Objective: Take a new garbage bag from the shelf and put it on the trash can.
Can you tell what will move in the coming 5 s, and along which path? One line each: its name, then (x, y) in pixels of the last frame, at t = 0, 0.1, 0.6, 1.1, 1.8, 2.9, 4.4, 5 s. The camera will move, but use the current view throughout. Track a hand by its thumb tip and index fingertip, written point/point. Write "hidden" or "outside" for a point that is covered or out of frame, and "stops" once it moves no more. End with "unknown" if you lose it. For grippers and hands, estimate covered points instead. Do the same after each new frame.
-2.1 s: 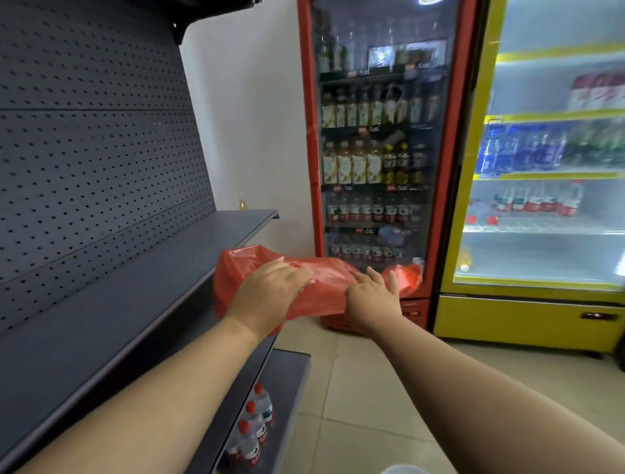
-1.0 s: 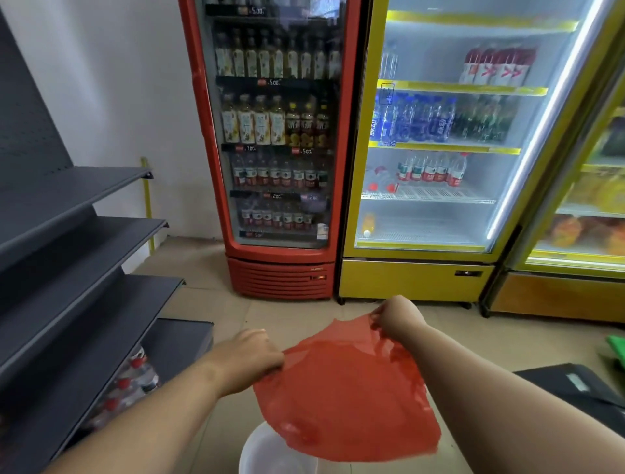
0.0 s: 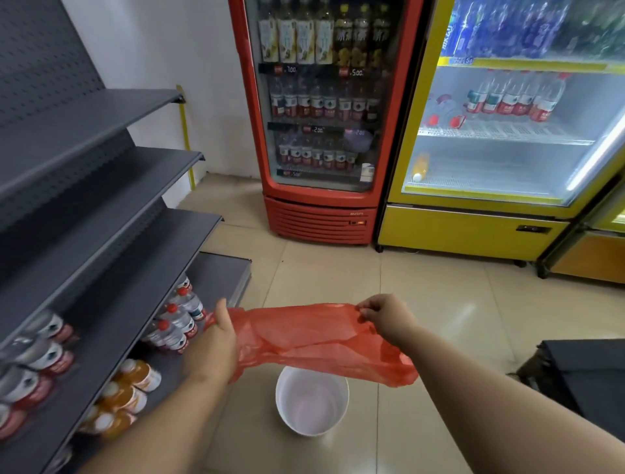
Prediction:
red plastic garbage bag: (314, 340) (310, 353) (308, 390) (315, 374) (310, 397) (311, 399) (312, 387) (310, 385)
left hand: (228, 333)/(217, 295) (215, 342)/(216, 326) (276, 359)/(274, 370) (301, 364)/(309, 363) (296, 398)/(283, 361) (300, 406)/(304, 403) (285, 361)/(288, 362) (285, 368)/(280, 371)
right hand: (363, 311)/(354, 313) (356, 320)/(348, 323) (344, 348)/(335, 351) (337, 353)/(328, 350) (311, 390)/(310, 389) (318, 398)/(317, 397) (338, 358)/(334, 355) (345, 364)/(340, 367)

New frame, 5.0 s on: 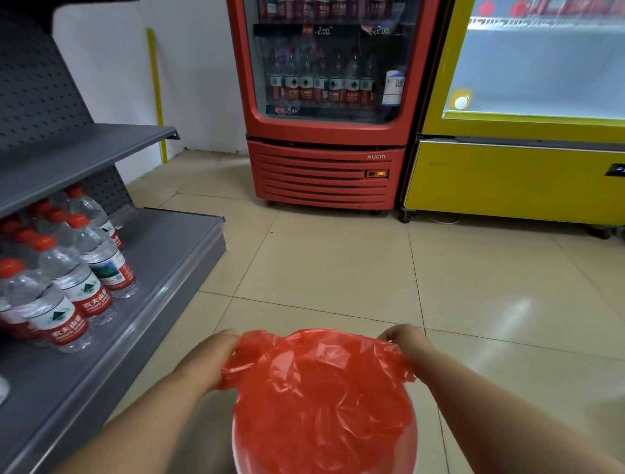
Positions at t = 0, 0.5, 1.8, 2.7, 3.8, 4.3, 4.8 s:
red plastic garbage bag: (320, 396) (319, 407) (333, 442) (325, 431) (329, 432) (324, 437) (324, 441)
left hand: (263, 354)/(249, 362) (234, 299)/(254, 296) outside (277, 398)/(297, 397) (256, 417)/(252, 388) outside outside
right hand: (391, 353)/(383, 358) (349, 351)/(351, 331) outside (393, 372)/(395, 355) (389, 373)/(385, 357) outside outside

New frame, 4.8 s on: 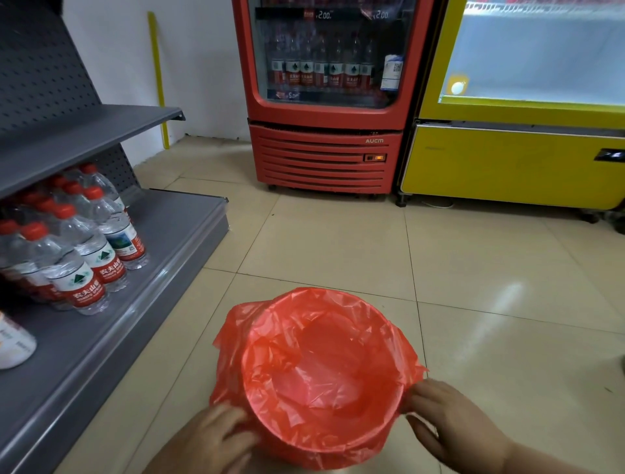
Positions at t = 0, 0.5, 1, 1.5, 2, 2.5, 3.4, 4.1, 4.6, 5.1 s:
red plastic garbage bag: (322, 374) (324, 374) (326, 370) (328, 369) (330, 369) (329, 359) (339, 353) (332, 368) (331, 366) (331, 359)
left hand: (258, 459)/(273, 439) (248, 332)/(258, 331) (264, 358)/(281, 354) (269, 374)/(277, 365) (271, 349)/(256, 314) (265, 329)/(268, 307) (268, 335)/(266, 302) (286, 316)/(287, 288) (278, 292)/(284, 294) (297, 290)/(296, 294)
right hand: (406, 412)/(391, 416) (386, 323)/(371, 314) (388, 317)/(377, 327) (387, 321)/(386, 336) (382, 315)/(383, 322) (315, 415)/(295, 369) (316, 413)/(302, 389) (346, 312)/(337, 283) (354, 284)/(346, 290) (346, 282)/(352, 290)

